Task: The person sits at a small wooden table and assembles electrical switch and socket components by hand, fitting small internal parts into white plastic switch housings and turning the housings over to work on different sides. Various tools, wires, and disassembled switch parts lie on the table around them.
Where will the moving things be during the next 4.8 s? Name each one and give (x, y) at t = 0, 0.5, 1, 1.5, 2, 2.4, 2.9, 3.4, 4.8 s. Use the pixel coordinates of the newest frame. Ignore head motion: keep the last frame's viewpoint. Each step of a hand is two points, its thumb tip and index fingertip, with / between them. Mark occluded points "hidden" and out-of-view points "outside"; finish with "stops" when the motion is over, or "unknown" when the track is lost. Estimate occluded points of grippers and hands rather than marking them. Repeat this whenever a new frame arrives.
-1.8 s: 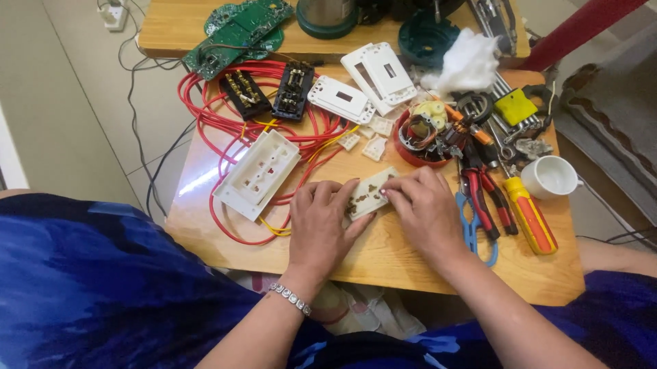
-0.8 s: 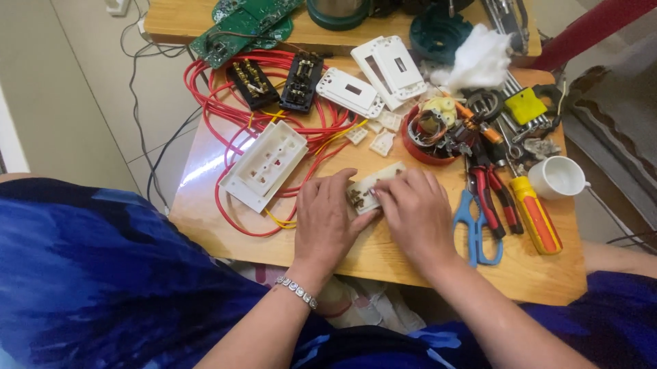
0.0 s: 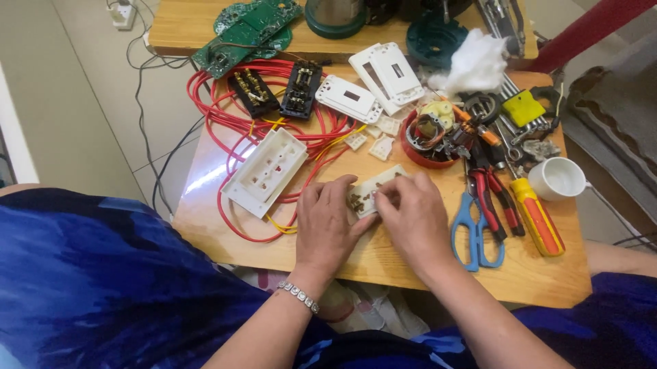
small white cotton wad: (375, 193) (376, 188) (374, 188) (380, 203) (383, 207) (376, 189) (368, 183) (364, 198) (391, 184)
left hand: (375, 222)/(354, 177) (375, 223)/(355, 180) (374, 224)/(355, 181) (376, 222)/(355, 180) (375, 224)/(355, 182) (376, 223)/(355, 179) (377, 218)/(352, 186) (373, 220)/(352, 186) (385, 195)/(389, 191)
right hand: (375, 199)/(383, 196) (380, 195)/(385, 192) (376, 194)/(383, 192) (384, 205)/(390, 202) (385, 209)/(393, 208) (378, 197)/(385, 195) (373, 185)/(375, 184) (368, 198)/(374, 196) (400, 188)/(390, 183)

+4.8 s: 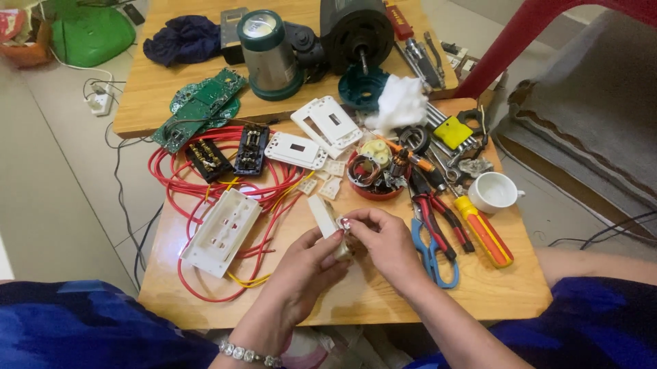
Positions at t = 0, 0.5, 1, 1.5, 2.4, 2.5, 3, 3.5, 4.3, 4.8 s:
cream plastic socket housing with brass contacts: (328, 224) (338, 241) (312, 231) (313, 235) (305, 237) (306, 239) (318, 237) (328, 244) (309, 233) (308, 232)
small white cotton wad: (344, 223) (351, 221) (350, 236) (344, 227) (336, 231) (338, 230) (334, 237) (339, 215) (310, 224) (310, 233)
left hand: (336, 236)/(343, 230) (338, 247)/(344, 238) (324, 230)/(321, 229) (322, 229)/(327, 235) (315, 230)/(317, 240) (318, 232)/(319, 237) (310, 231)/(325, 228) (313, 233)/(333, 239) (297, 218)/(312, 227) (293, 218)/(309, 228)
right hand: (352, 226)/(344, 222) (359, 224)/(352, 220) (355, 239)/(348, 235) (348, 230)/(341, 226) (339, 235)/(337, 235) (342, 233)/(338, 233) (341, 242)/(335, 237) (346, 219)/(342, 217) (312, 225)/(314, 224) (312, 236)/(309, 230)

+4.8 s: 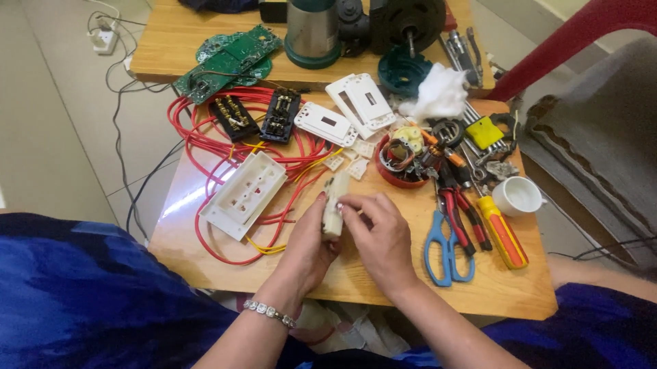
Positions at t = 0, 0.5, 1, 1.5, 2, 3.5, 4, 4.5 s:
cream plastic socket housing with brass contacts: (335, 205) (338, 195) (351, 202) (360, 213) (358, 214) (358, 215) (364, 225) (364, 225)
small white cotton wad: (340, 206) (377, 182) (377, 176) (365, 174) (368, 183) (362, 191) (369, 190) (374, 198)
left hand: (324, 188)/(335, 202) (317, 182)/(352, 189) (330, 185)/(367, 201) (346, 193)/(368, 207) (347, 195)/(362, 207) (349, 196)/(359, 205) (359, 204)/(367, 214) (355, 199)/(369, 216)
right hand: (342, 209)/(339, 203) (384, 188)/(376, 171) (378, 181)/(380, 161) (369, 179)/(367, 164) (369, 189)/(372, 182) (367, 197)/(366, 192) (367, 197)/(374, 184) (382, 206)/(375, 196)

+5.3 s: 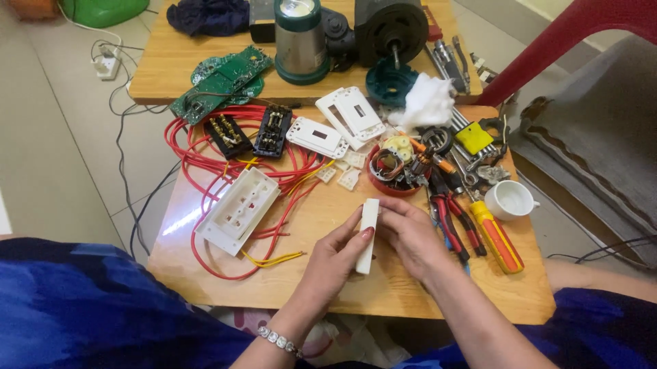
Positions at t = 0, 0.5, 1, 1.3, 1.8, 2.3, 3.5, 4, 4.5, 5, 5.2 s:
cream plastic socket housing with brass contacts: (368, 236) (363, 230) (353, 226) (355, 229) (359, 229) (355, 225) (353, 227) (355, 229) (353, 228) stops
left hand: (369, 235)/(367, 211) (367, 226)/(354, 210) (353, 217)/(349, 208) (362, 226)/(354, 213) (359, 224)/(348, 209) (355, 219)/(349, 205) (353, 228)/(348, 205) (354, 228)/(350, 208) (355, 224)/(347, 205) (351, 221)/(344, 204) (348, 221)/(343, 201)
right hand: (382, 214)/(373, 201) (376, 214)/(374, 194) (364, 209)/(358, 206) (367, 218)/(365, 218) (368, 222)/(365, 223) (367, 216)/(362, 215) (360, 237)/(361, 236) (366, 227)/(368, 217) (363, 223)/(364, 215) (360, 229)/(361, 221) (357, 243)/(361, 232)

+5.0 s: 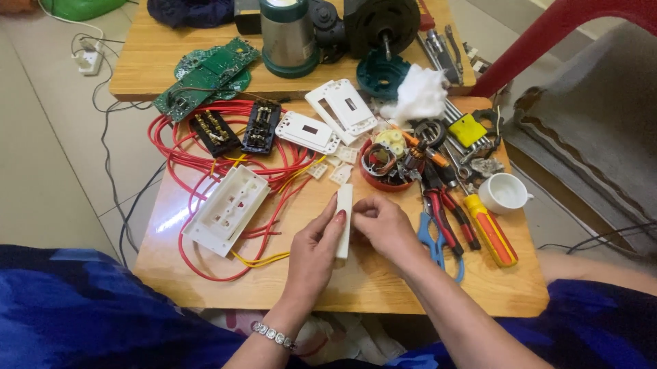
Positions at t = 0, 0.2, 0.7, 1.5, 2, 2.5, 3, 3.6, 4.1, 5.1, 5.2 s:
cream plastic socket housing with brass contacts: (344, 221) (342, 218) (339, 209) (343, 201) (346, 204) (334, 201) (339, 204) (341, 205) (345, 205) (363, 213) (362, 209)
left hand: (344, 214)/(337, 196) (340, 214)/(335, 193) (334, 201)/(335, 181) (335, 202)/(339, 189) (339, 206)/(344, 180) (325, 200)/(328, 177) (328, 199)/(332, 173) (331, 200)/(336, 176) (337, 208)/(343, 184) (358, 222)/(360, 190) (355, 219)/(357, 188)
right hand: (354, 222)/(354, 213) (351, 236)/(355, 225) (348, 241)/(348, 234) (346, 240)/(343, 233) (346, 240)/(336, 246) (346, 238)/(341, 234) (345, 239)/(341, 233) (342, 237)/(341, 236) (346, 242)/(343, 240) (354, 244)/(351, 256) (356, 248)/(352, 256)

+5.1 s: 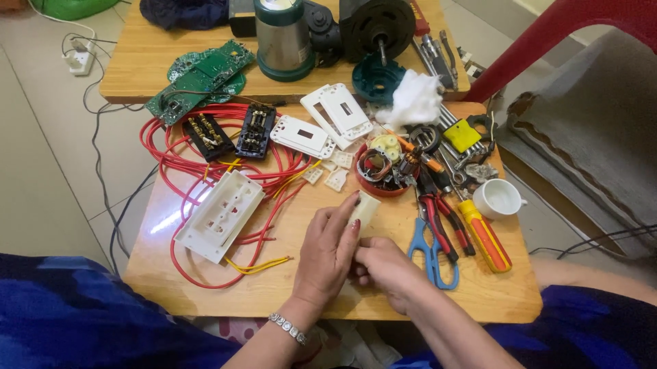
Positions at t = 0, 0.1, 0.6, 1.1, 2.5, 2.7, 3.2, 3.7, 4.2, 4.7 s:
left hand: (355, 228)/(357, 195) (352, 225)/(354, 193) (345, 219)/(347, 188) (342, 214)/(347, 184) (342, 219)/(343, 191) (340, 219)/(344, 192) (342, 219)/(343, 195) (341, 222)/(345, 196) (341, 222)/(345, 194) (341, 219)/(344, 189)
right hand: (351, 250)/(348, 261) (352, 253)/(349, 261) (354, 252)/(351, 256) (346, 254)/(343, 253) (350, 259)/(346, 258) (353, 251)/(355, 251) (354, 242)/(357, 237) (351, 253)/(352, 253) (345, 254)/(348, 260) (350, 251)/(343, 263)

